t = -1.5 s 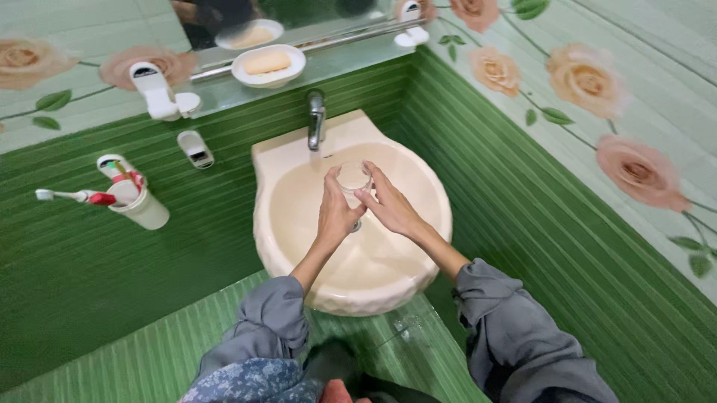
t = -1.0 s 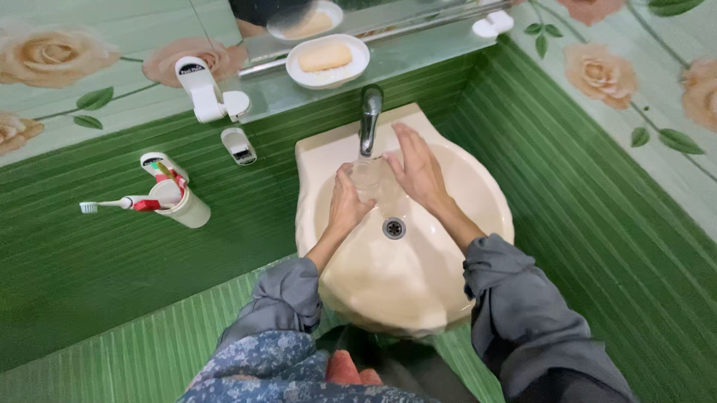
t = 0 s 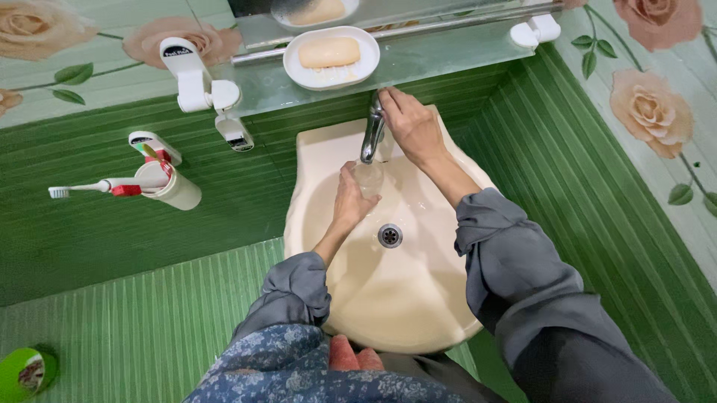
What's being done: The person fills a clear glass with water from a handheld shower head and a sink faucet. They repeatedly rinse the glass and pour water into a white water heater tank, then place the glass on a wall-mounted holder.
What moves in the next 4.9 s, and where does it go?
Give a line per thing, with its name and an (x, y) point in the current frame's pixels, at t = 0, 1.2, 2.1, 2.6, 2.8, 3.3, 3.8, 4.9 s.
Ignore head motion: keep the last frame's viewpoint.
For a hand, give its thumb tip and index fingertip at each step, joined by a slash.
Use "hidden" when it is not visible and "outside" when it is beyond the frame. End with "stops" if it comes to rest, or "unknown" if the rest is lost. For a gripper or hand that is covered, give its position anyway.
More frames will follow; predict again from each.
clear glass jar: (367, 179) (369, 180) (368, 178) (367, 179) (366, 179) (365, 180) (365, 181) (348, 201)
left hand: (380, 197)/(351, 161) (380, 197)/(353, 163) (378, 197)/(352, 163) (379, 197)/(350, 162) (378, 197)/(349, 162) (378, 198)/(348, 164) (377, 200)/(348, 167) (366, 222)/(323, 187)
right hand: (383, 112)/(382, 89) (379, 173)/(371, 163) (382, 167)/(372, 162) (389, 163)/(387, 149) (392, 152)/(398, 119) (393, 134)/(381, 97) (387, 152)/(376, 111) (350, 229)/(346, 180)

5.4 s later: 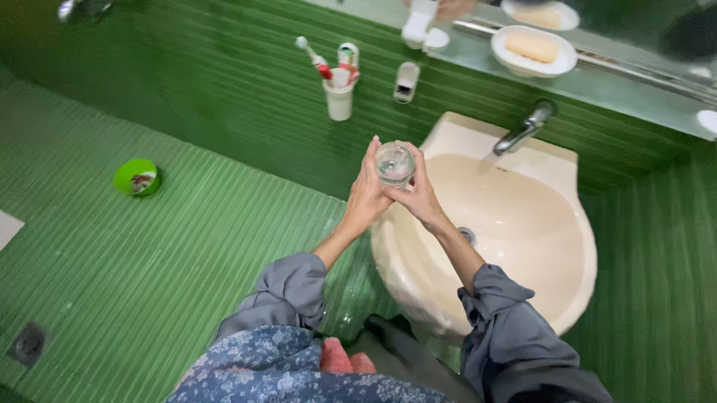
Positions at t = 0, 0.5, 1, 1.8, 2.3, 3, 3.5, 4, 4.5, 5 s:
clear glass jar: (394, 165) (261, 168) (139, 168) outside outside outside outside outside outside outside
left hand: (404, 191)/(372, 138) (268, 193)/(211, 147) (168, 188)/(72, 164) (38, 151)/outside outside outside outside outside outside outside
right hand: (384, 190)/(401, 145) (257, 197)/(264, 142) (144, 198)/(131, 141) (15, 155)/outside outside outside outside outside outside outside

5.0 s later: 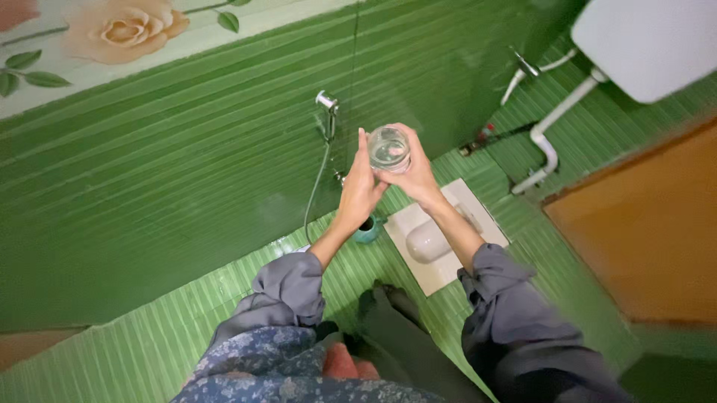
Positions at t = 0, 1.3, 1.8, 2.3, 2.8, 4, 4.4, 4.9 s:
clear glass jar: (389, 150) (355, 106) (360, 111) (375, 138) (368, 178) (360, 203) (364, 209) (363, 212)
left hand: (387, 182)/(357, 129) (361, 132)/(331, 101) (364, 137)/(336, 106) (382, 164)/(354, 132) (376, 199)/(350, 170) (368, 213)/(348, 195) (369, 221)/(350, 202) (369, 223)/(347, 207)
right hand: (377, 174)/(391, 128) (350, 123)/(351, 88) (358, 131)/(358, 93) (375, 160)/(375, 121) (366, 196)/(371, 165) (361, 212)/(363, 197) (363, 214)/(365, 205) (361, 221)/(365, 206)

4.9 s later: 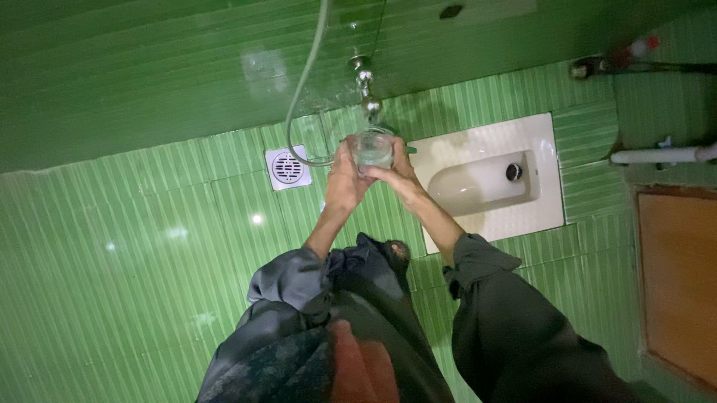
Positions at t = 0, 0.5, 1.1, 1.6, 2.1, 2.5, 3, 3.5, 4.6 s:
clear glass jar: (373, 152) (360, 174) (365, 163) (368, 139) (371, 123) (398, 112) (647, 127) hidden outside
left hand: (377, 174)/(349, 135) (362, 193)/(338, 153) (363, 186)/(344, 139) (369, 160)/(344, 112) (372, 154)/(342, 106) (407, 162)/(363, 80) (588, 225)/(592, 33) unknown
right hand: (364, 169)/(381, 138) (353, 187)/(367, 162) (355, 175)/(373, 151) (362, 148)/(381, 128) (358, 147)/(386, 104) (385, 149)/(410, 74) (605, 230)/(680, 39) unknown

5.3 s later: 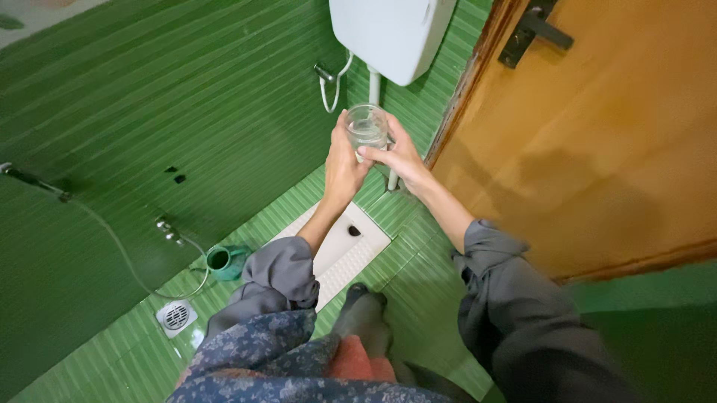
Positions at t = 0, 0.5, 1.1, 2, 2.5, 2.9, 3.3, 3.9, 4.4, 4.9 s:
clear glass jar: (366, 130) (360, 88) (354, 78) (333, 70) (326, 67) (325, 61) (318, 49) (315, 27) (321, 31) (323, 26)
left hand: (373, 156)/(342, 111) (368, 114)/(337, 73) (362, 99)/(335, 67) (339, 87)/(315, 65) (333, 81)/(310, 69) (330, 75)/(308, 61) (325, 56)/(304, 52) (324, 28)/(302, 28) (329, 27)/(306, 29) (325, 21)/(305, 24)
right hand: (361, 151)/(370, 111) (357, 107)/(362, 72) (352, 91)/(355, 68) (332, 68)/(335, 70) (326, 62)/(331, 69) (325, 55)/(328, 65) (323, 44)/(321, 55) (329, 17)/(323, 31) (333, 26)/(331, 34) (334, 20)/(332, 28)

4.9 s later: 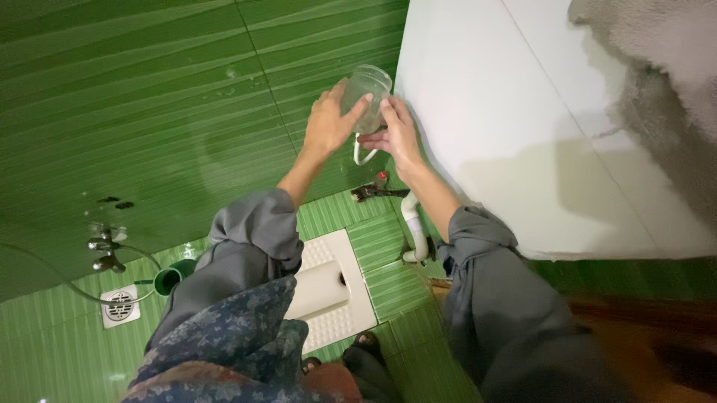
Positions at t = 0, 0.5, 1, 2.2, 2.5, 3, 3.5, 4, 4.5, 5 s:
clear glass jar: (366, 97) (368, 103) (368, 99) (361, 122) (331, 167) (241, 281) outside outside outside outside
left hand: (369, 98)/(341, 79) (368, 95)/(344, 82) (368, 82)/(343, 75) (374, 162)/(323, 76) (349, 206)/(281, 109) (285, 317)/(150, 205) outside outside outside unknown
right hand: (386, 101)/(385, 97) (388, 102)/(388, 98) (392, 92)/(383, 99) (349, 149)/(377, 94) (310, 205)/(346, 122) (230, 353)/(273, 222) outside/(235, 401) outside outside unknown

